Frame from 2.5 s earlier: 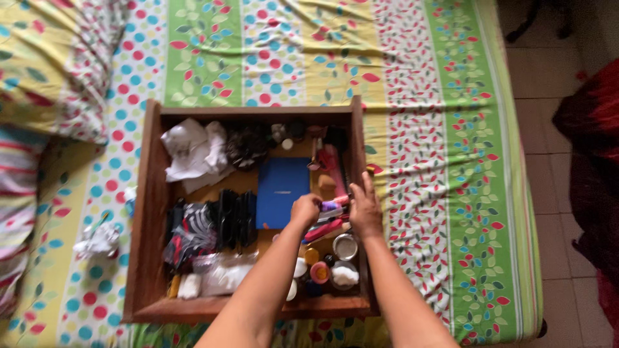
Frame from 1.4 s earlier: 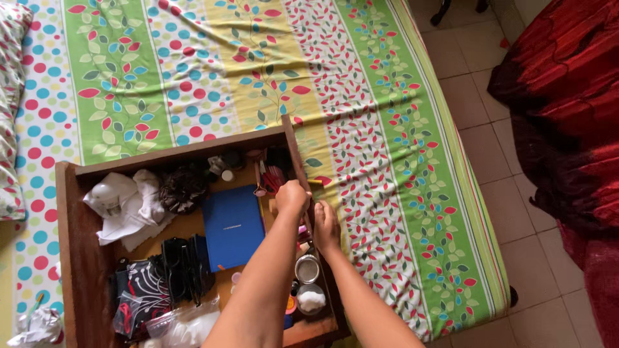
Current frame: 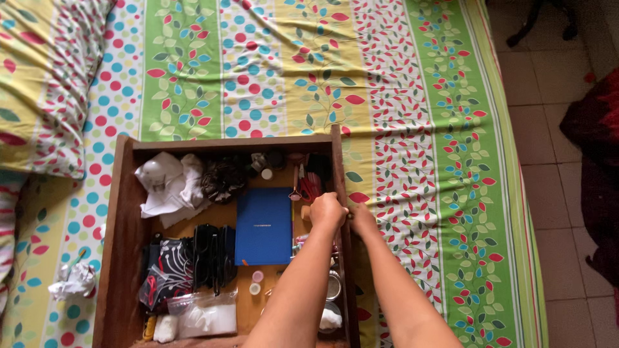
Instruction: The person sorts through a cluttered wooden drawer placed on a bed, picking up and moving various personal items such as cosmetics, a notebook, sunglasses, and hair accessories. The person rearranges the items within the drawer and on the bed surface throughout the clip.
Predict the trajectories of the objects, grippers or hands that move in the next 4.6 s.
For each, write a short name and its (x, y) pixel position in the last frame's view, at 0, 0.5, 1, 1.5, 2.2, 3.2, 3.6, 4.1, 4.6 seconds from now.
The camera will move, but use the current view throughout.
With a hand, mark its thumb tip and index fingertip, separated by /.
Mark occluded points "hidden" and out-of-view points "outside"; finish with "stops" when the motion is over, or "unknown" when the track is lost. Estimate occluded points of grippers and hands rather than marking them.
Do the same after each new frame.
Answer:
pair of yellow batteries: (349, 214) (393, 262) (369, 252) (255, 297) (226, 289) (239, 287) hidden hidden hidden
left hand: (346, 211)/(337, 203) (343, 206)/(341, 202) (338, 243)/(330, 237) (250, 265)/(260, 260) (228, 268)/(237, 256) (248, 296)/(254, 276) (265, 298)/(267, 291) (271, 293)/(274, 293) (266, 301)/(268, 300)
right hand: (348, 217)/(349, 210) (402, 252)/(396, 250) (386, 234)/(375, 232) (261, 272)/(251, 272) (238, 281)/(240, 261) (353, 308)/(371, 285) (353, 305)/(367, 281) (348, 308)/(361, 291) (350, 307)/(363, 292)

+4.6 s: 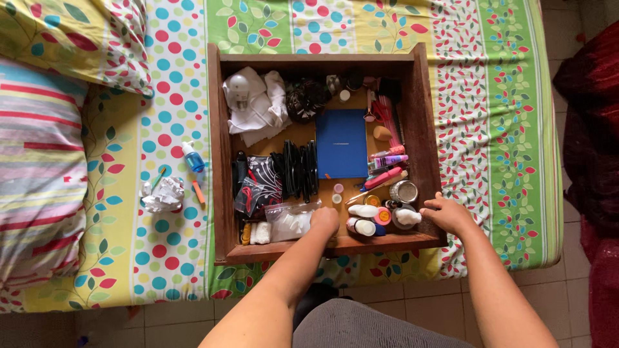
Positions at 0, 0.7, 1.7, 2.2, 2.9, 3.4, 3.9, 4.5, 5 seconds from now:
rolled white sock: (277, 97) (277, 97) (273, 95) (271, 88) (285, 85) (336, 91) (374, 108) (461, 146) (447, 147)
left hand: (332, 219)/(331, 219) (345, 184)/(344, 175) (280, 117)/(271, 106) (293, 122)/(282, 110) (292, 118)/(291, 109) (325, 124)/(332, 116) (363, 158)/(369, 147) (282, 133)/(280, 126) (278, 119)/(276, 114)
right hand: (422, 212)/(427, 203) (421, 213)/(425, 204) (423, 210)/(423, 204) (424, 203)/(423, 199) (419, 195)/(423, 190) (349, 113)/(355, 110) (362, 125)/(370, 118) (449, 145)/(461, 148) (432, 156)/(454, 150)

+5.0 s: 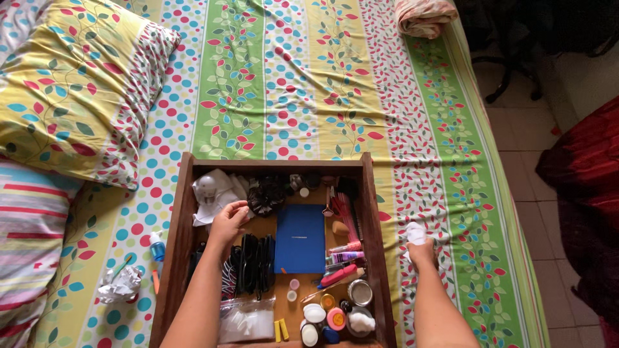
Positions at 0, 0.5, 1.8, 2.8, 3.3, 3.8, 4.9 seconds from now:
rolled white sock: (417, 235) (421, 229) (422, 223) stops
white light bulb: (206, 188) (206, 188) (211, 187) (336, 199) (431, 234) (410, 229) hidden
left hand: (246, 209)/(247, 204) (256, 199)/(256, 195) (239, 199)/(226, 189) (337, 234)/(338, 230) (273, 225)/(276, 217) (248, 232)/(249, 224) (260, 208)/(254, 199)
right hand: (405, 242)/(428, 237) (396, 244)/(412, 236) (312, 226)/(311, 209) (328, 207)/(339, 187) (417, 239)/(437, 225) (396, 234)/(421, 216) (382, 233)/(398, 209)

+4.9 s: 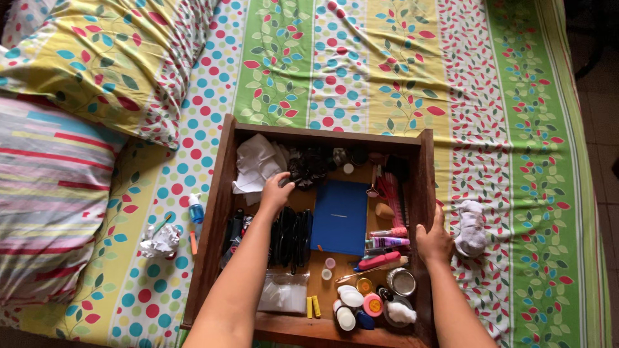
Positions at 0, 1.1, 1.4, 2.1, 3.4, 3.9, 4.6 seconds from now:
dark ruffled hair scrunchie: (309, 165) (324, 167) (390, 195) (461, 234) (442, 242) stops
left hand: (292, 184)/(287, 174) (321, 189)/(315, 172) (384, 220)/(377, 195) (446, 281)/(443, 249) (288, 238)/(282, 225) (294, 245)/(290, 229) (301, 256)/(294, 235)
right hand: (419, 226)/(440, 202) (415, 218)/(434, 197) (410, 218)/(430, 197) (470, 241)/(476, 235) (351, 238)/(358, 225) (338, 235)/(361, 219) (334, 226)/(361, 225)

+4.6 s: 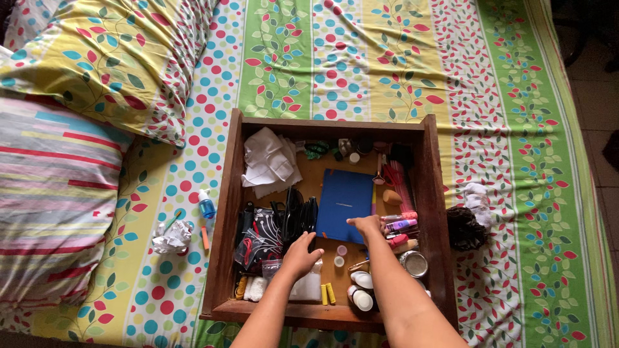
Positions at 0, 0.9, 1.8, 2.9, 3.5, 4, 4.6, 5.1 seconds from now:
blue notebook: (345, 205) (351, 196) (525, 226) (492, 223) stops
black-framed glasses: hidden (311, 214) (315, 212) (453, 198) (466, 191) (452, 200) (452, 209) (452, 209)
left hand: (321, 251)/(312, 231) (323, 243)/(315, 234) (315, 230)/(310, 232) (434, 224)/(427, 220) (357, 224)/(356, 215) (309, 207)/(307, 200) (252, 217)/(250, 214) (256, 262)/(238, 234)
right hand: (348, 221)/(374, 220) (358, 206)/(369, 205) (550, 243)/(562, 246) (446, 211)/(437, 199) (450, 195)/(459, 194) (442, 210)/(451, 197) (448, 238)/(455, 226) (453, 273)/(455, 262)

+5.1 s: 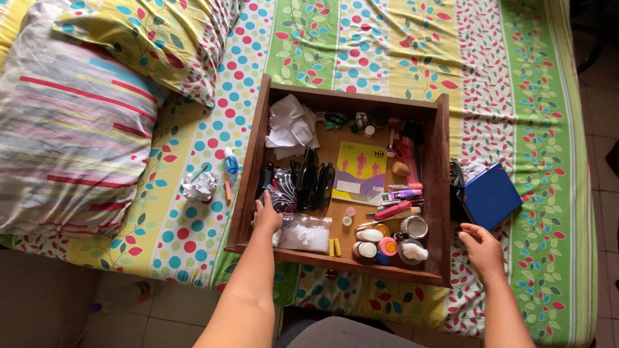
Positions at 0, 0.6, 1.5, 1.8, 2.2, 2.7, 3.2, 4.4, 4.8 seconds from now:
small clear bag with red item: hidden (275, 186) (460, 203) (463, 210) hidden hidden hidden hidden hidden
black, white and red patterned pouch: (282, 189) (282, 189) (282, 189) (282, 189) (282, 189) (289, 185) (295, 167) (494, 182) (501, 185)
left hand: (281, 215)/(265, 190) (275, 192)/(271, 193) (379, 208)/(380, 195) (315, 195)/(310, 187) (289, 203)/(283, 198) (299, 210)/(290, 205) (284, 173)/(286, 169) (326, 178)/(325, 172) (342, 185)/(341, 179)
right hand: (461, 233)/(463, 225) (440, 226)/(440, 218) (444, 206)/(443, 203) (462, 216)/(477, 212) (452, 207)/(464, 200) (448, 203)/(456, 196) (407, 189)/(408, 181) (493, 201)/(499, 197) (453, 204)/(452, 196)

